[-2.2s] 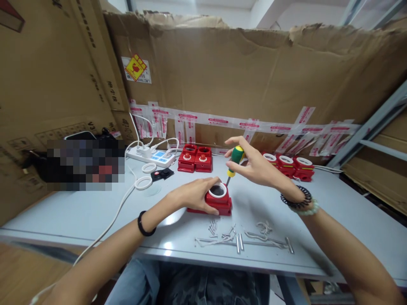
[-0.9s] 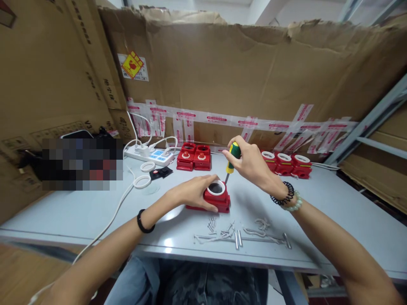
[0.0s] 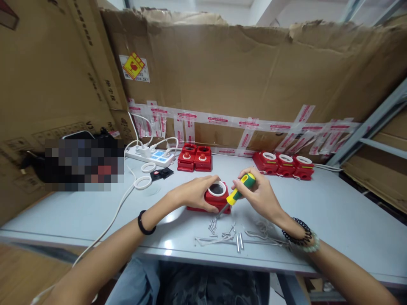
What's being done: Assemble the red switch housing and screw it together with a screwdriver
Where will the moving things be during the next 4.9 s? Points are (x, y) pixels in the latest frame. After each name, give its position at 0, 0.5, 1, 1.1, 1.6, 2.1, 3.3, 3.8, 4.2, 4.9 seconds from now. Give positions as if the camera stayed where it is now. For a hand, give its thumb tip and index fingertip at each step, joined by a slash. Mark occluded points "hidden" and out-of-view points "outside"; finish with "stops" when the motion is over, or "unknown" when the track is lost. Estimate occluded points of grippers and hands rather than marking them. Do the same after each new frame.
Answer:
green and yellow screwdriver: (236, 194) (252, 184) (256, 180) (255, 181) (256, 184) (256, 184) (236, 181) stops
small silver screw: (216, 220) (226, 210) (228, 202) (227, 201) (228, 202) (228, 202) hidden hidden hidden hidden
right hand: (234, 182)/(239, 180) (254, 168)/(261, 167) (258, 164)/(264, 164) (259, 165)/(264, 165) (261, 169)/(264, 171) (261, 169)/(265, 171) (228, 171)/(232, 162) (231, 180)/(224, 159) (230, 179)/(227, 165) (228, 180)/(228, 166)

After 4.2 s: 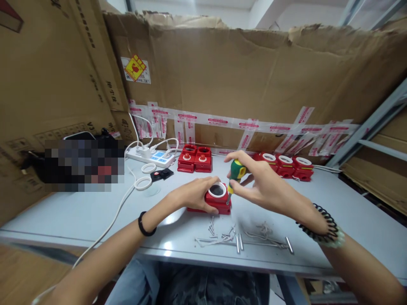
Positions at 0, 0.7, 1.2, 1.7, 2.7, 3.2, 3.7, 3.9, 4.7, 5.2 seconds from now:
green and yellow screwdriver: (235, 179) (235, 180) (235, 179) (236, 180) (237, 182) (237, 173) (235, 167) (236, 170) (242, 167) (244, 188)
left hand: (217, 214)/(223, 189) (217, 214)/(222, 188) (217, 214)/(223, 188) (217, 215)/(223, 189) (218, 215)/(222, 189) (223, 205)/(218, 181) (223, 199)/(216, 176) (222, 200)/(216, 177) (206, 207)/(214, 172) (213, 186)/(209, 169)
right hand: (230, 180)/(227, 166) (228, 180)/(227, 166) (229, 177)/(233, 165) (230, 183)/(228, 170) (232, 184)/(235, 175) (230, 164)/(240, 166) (229, 165)/(224, 151) (229, 167)/(227, 163) (237, 156)/(243, 157) (242, 171)/(250, 173)

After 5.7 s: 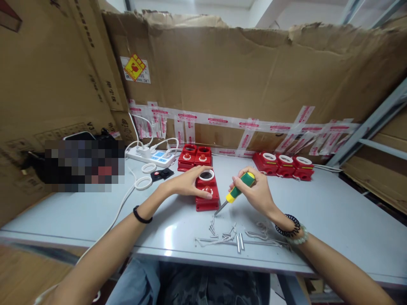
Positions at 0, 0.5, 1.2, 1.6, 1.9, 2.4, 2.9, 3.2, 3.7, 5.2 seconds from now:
green and yellow screwdriver: (236, 191) (241, 189) (256, 177) (253, 178) (253, 178) (252, 184) (232, 173) (229, 172) (231, 172) (233, 171)
small silver screw: (214, 219) (217, 215) (228, 197) (225, 198) (225, 198) (225, 199) (225, 199) (225, 199) (225, 199) hidden
left hand: (210, 197)/(213, 169) (206, 204)/(212, 167) (215, 211)/(216, 172) stops
right hand: (232, 178)/(239, 178) (238, 174)/(246, 174) (257, 160)/(265, 162) (253, 161)/(261, 164) (253, 162)/(260, 164) (249, 172)/(257, 173) (230, 167)/(227, 160) (221, 161)/(223, 157) (226, 165)/(226, 153) (228, 172)/(227, 156)

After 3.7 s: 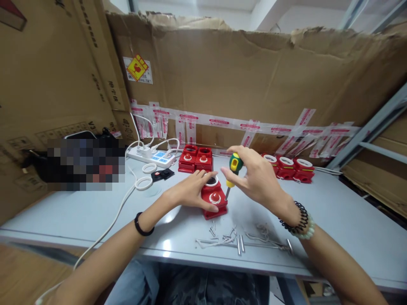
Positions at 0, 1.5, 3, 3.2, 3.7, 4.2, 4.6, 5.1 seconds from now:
green and yellow screwdriver: (232, 174) (234, 173) (234, 174) (233, 175) (231, 174) (236, 168) (235, 165) (234, 193)
left hand: (217, 212)/(219, 173) (217, 212)/(218, 173) (217, 211)/(218, 173) (218, 211)/(218, 174) (219, 207)/(215, 170) (219, 202)/(217, 171) (215, 204)/(211, 179) (215, 209)/(213, 185)
right hand: (228, 167)/(227, 154) (229, 173)/(228, 157) (232, 177)/(227, 162) (223, 171)/(233, 164) (234, 178)/(225, 161) (227, 162)/(242, 158) (228, 160)/(239, 153) (230, 185)/(241, 176)

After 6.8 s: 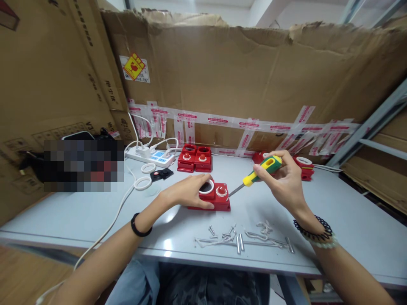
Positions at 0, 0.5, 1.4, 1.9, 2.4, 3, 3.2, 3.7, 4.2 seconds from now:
green and yellow screwdriver: (254, 175) (252, 177) (246, 179) (236, 178) stops
right hand: (254, 168)/(267, 160) (252, 170)/(263, 161) (238, 169)/(244, 164) (226, 169)/(228, 158) (229, 170)/(229, 155) (229, 175)/(226, 158) (231, 174)/(229, 156) (233, 178)/(229, 159) (230, 177)/(228, 161)

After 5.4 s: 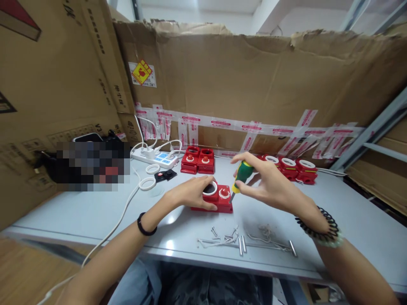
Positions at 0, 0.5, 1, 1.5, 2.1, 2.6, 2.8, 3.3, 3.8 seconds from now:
green and yellow screwdriver: (240, 180) (241, 180) (239, 179) (237, 180) (238, 179) (239, 177) (241, 176) (287, 204) (285, 204)
red switch housing with white ring: (213, 198) (213, 198) (213, 198) (213, 198) (212, 197) (212, 196) (213, 193) (210, 190) (210, 195)
left hand: (216, 210)/(215, 188) (216, 210)/(214, 188) (216, 210)/(216, 185) (216, 209)/(215, 187) (216, 209)/(214, 188) (216, 208)/(216, 185) (217, 206)/(215, 183) (220, 190)/(212, 169) (221, 184)/(213, 168)
right hand: (233, 180)/(231, 166) (234, 172)/(236, 167) (228, 175)/(239, 171) (234, 188)/(232, 173) (238, 184)/(229, 167) (231, 183)/(238, 168) (235, 179)/(240, 164) (275, 209)/(275, 204) (274, 207)/(277, 212)

